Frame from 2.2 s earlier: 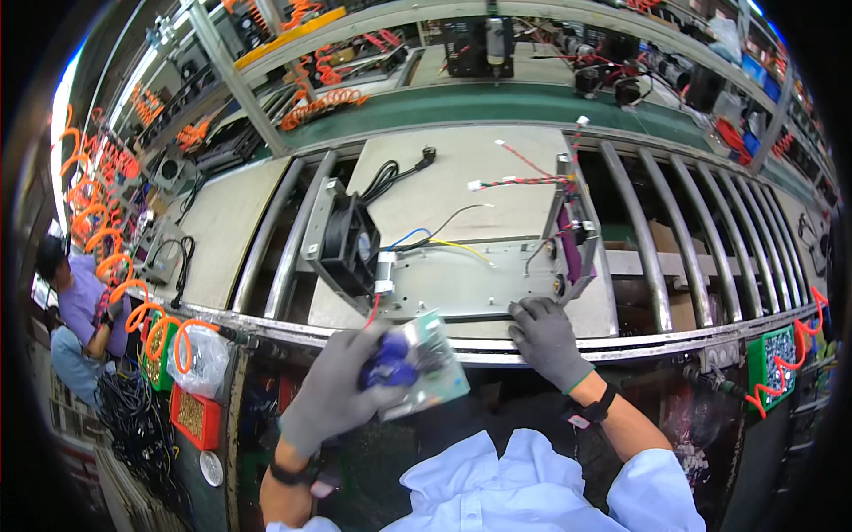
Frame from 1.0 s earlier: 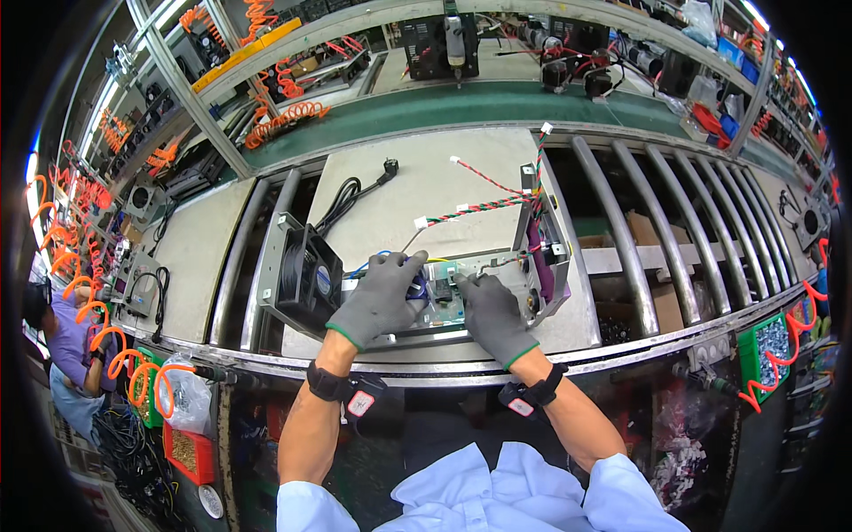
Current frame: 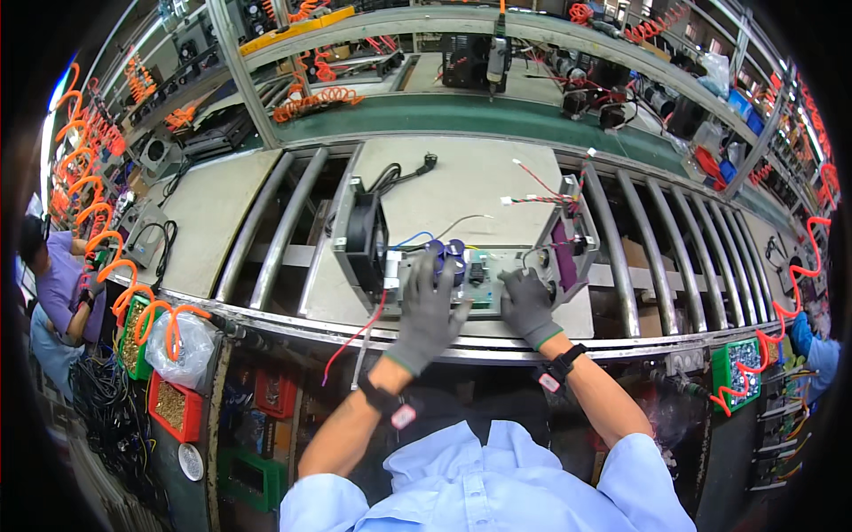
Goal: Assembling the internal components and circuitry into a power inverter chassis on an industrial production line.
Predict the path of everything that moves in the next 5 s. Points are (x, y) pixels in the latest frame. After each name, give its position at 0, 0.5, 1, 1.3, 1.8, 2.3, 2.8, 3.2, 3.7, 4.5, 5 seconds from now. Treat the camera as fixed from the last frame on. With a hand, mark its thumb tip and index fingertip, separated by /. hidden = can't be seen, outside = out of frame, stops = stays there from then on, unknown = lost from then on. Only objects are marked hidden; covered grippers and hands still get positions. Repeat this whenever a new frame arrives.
pneumatic screwdriver with orange hose: (498, 57) (498, 57) (498, 57) (498, 57) (499, 82) (501, 128) (498, 233) (550, 273) (570, 274) (575, 295) (531, 285)
small round dish of screws: (190, 462) (190, 462) (190, 462) (190, 462) (190, 462) (201, 464) (191, 462) (396, 384) (473, 332) (480, 342) (480, 344)
left hand: (463, 300)/(450, 258) (357, 379)/(351, 373) (373, 466)/(368, 466) (374, 474)/(373, 474) (264, 427)/(262, 433) (198, 456)/(176, 463) (199, 458)/(173, 463) (414, 401)/(383, 363) (481, 352)/(469, 306) (489, 363)/(482, 322) (488, 363)/(483, 330)
right hand: (509, 291)/(502, 273) (476, 250)/(475, 240) (486, 137)/(500, 139) (522, 42)/(537, 45) (499, 58)/(506, 47) unknown

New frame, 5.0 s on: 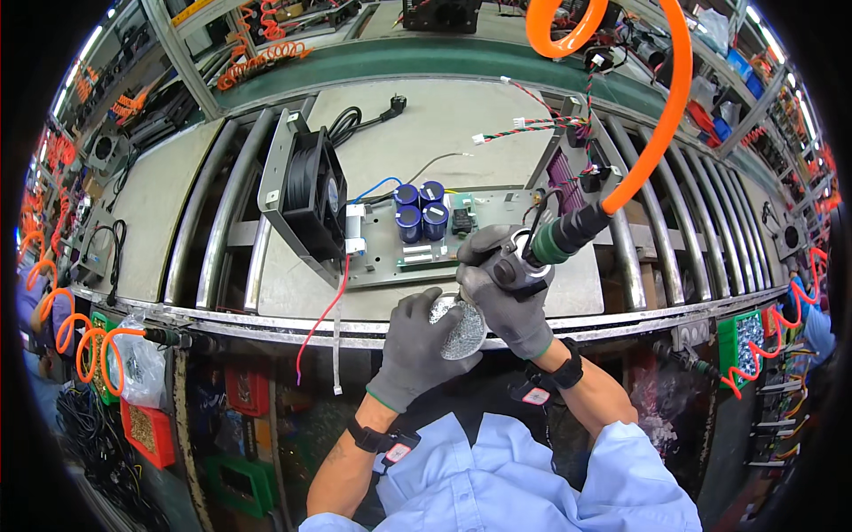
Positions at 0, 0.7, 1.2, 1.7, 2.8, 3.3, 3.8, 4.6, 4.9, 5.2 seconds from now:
pneumatic screwdriver with orange hose: (522, 259) (561, 206) (539, 172) (528, 242) (485, 235) (404, 187) (422, 196) (510, 208) (530, 119) (507, 110)
left hand: (470, 351)/(461, 313) (473, 349)/(455, 301) (473, 351)/(456, 302) (474, 344)/(449, 297) stops
right hand: (467, 276)/(476, 242) (506, 218)/(516, 209) (493, 189)/(500, 174) (472, 254)/(478, 235) (440, 251)/(454, 252) (376, 206)/(379, 187) (378, 223)/(385, 203) (464, 229)/(468, 201) (492, 127)/(498, 110) (472, 121)/(483, 110)

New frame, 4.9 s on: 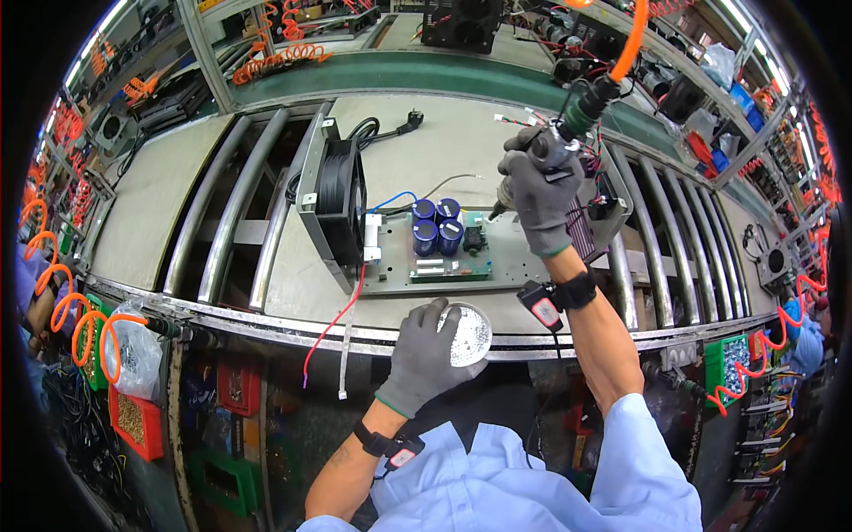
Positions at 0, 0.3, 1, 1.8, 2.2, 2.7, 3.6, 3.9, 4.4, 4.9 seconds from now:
pneumatic screwdriver with orange hose: (551, 150) (529, 139) (532, 257) (450, 105) (420, 131) (421, 2) (465, 9) (490, 13) stops
small round dish of screws: (463, 335) (464, 335) (465, 335) (467, 335) (464, 334) (464, 337) (454, 334) (392, 375) (186, 516) (157, 475)
left hand: (477, 359)/(459, 312) (476, 360)/(457, 313) (476, 355)/(452, 311) (483, 359)/(455, 311) (484, 359)/(457, 310) (482, 360)/(455, 307) (474, 358)/(445, 311) (421, 389)/(376, 351) (202, 500)/(175, 511) (165, 469)/(147, 482)
right hand: (513, 153)/(521, 138) (493, 145)/(504, 135) (474, 270)/(492, 272) (412, 124)/(422, 119) (397, 147)/(404, 141) (396, 1)/(401, 3) (431, 39)/(441, 36) (427, 158)/(432, 152) (455, 179)/(457, 175) (422, 216)/(435, 215)

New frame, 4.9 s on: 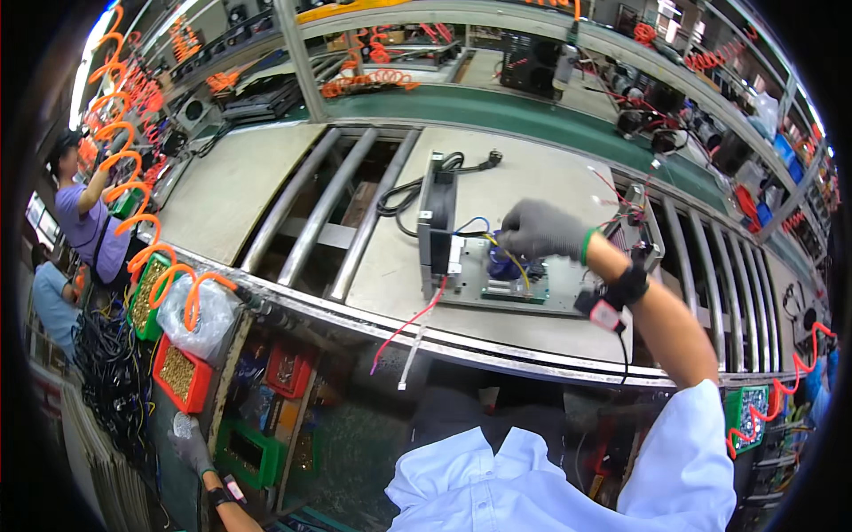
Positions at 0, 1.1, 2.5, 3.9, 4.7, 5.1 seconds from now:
yellow wire: (511, 259) (509, 227) (499, 247) (506, 250) stops
blue wire: (475, 221) hidden (478, 239) stops
left hand: (193, 423)/(168, 430) (500, 212)/(507, 219) (505, 296)/(509, 285) (490, 286)/(495, 271) stops
right hand: (504, 242)/(514, 244) (510, 293)/(511, 293) (529, 307)/(534, 302) (528, 290)/(524, 282) (526, 295)/(524, 289) (523, 283)/(521, 271)

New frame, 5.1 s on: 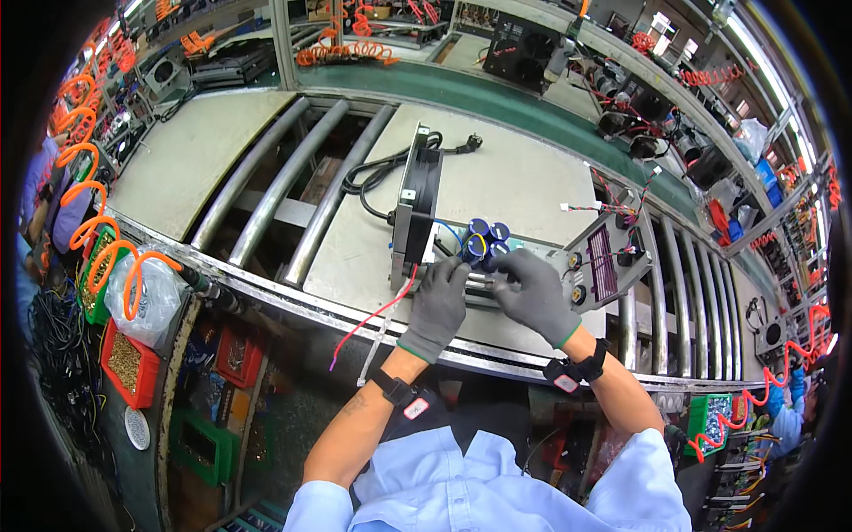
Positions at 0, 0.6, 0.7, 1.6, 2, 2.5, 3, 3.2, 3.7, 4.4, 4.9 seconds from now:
thin gray-brown wire: hidden (446, 191) (439, 212) (454, 227) hidden hidden hidden hidden hidden hidden hidden
white ribbon cable: (378, 336) (378, 336) (378, 336) (378, 336) (378, 336) (390, 344) (471, 314) (482, 267) (479, 226) stops
red wire with purple terminal: (370, 317) (370, 317) (370, 317) (370, 317) (390, 301) (405, 327) (405, 327) (405, 327) (405, 327) (407, 314) (444, 327)
left hand: (459, 283)/(464, 265) (457, 287)/(456, 264) (456, 288)/(455, 263) (442, 287)/(447, 265) (372, 309)/(368, 291) (394, 350)/(378, 358) (475, 290)/(463, 310) (467, 266)/(458, 256) (451, 263)/(452, 239) (397, 333)/(392, 324) (444, 333)/(442, 328)
right hand: (493, 276)/(492, 263) (449, 202)/(446, 201) (441, 209)/(438, 207) (473, 215)/(479, 214) (480, 237)/(485, 222) (457, 341)/(452, 337) (487, 381)/(491, 387) (507, 318)/(508, 317) (500, 276)/(500, 275) (490, 281)/(514, 279) (487, 287)/(492, 277)

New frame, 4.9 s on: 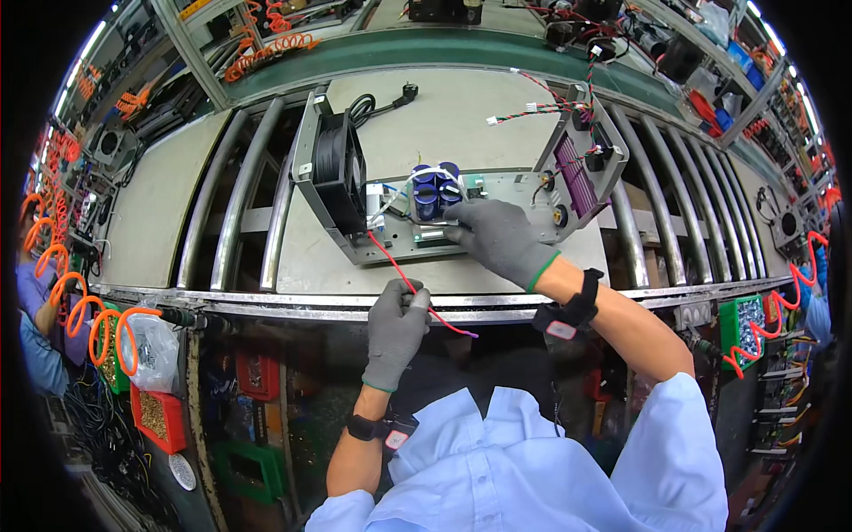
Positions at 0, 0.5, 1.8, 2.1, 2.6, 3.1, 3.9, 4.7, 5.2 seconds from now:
red wire with purple terminal: (411, 289) (416, 283) (427, 206) (425, 208) (416, 190) stops
short wire harness with white connectors: hidden hidden hidden hidden hidden hidden hidden (662, 383) (686, 379)
left hand: (422, 293)/(421, 289) (425, 284)/(423, 280) (425, 245)/(411, 225) (424, 247)/(411, 225) (399, 241)/(386, 217) (392, 235)/(379, 213) (389, 236)/(376, 215) (402, 242)/(387, 220) (410, 247)/(399, 224)
right hand: (451, 233)/(456, 221) (454, 225)/(456, 223) (486, 195)/(489, 198) (480, 200)/(489, 203) (572, 340)/(576, 328) (679, 373)/(683, 369) (655, 391)/(658, 384) (669, 386)/(675, 377) (692, 384)/(698, 379)

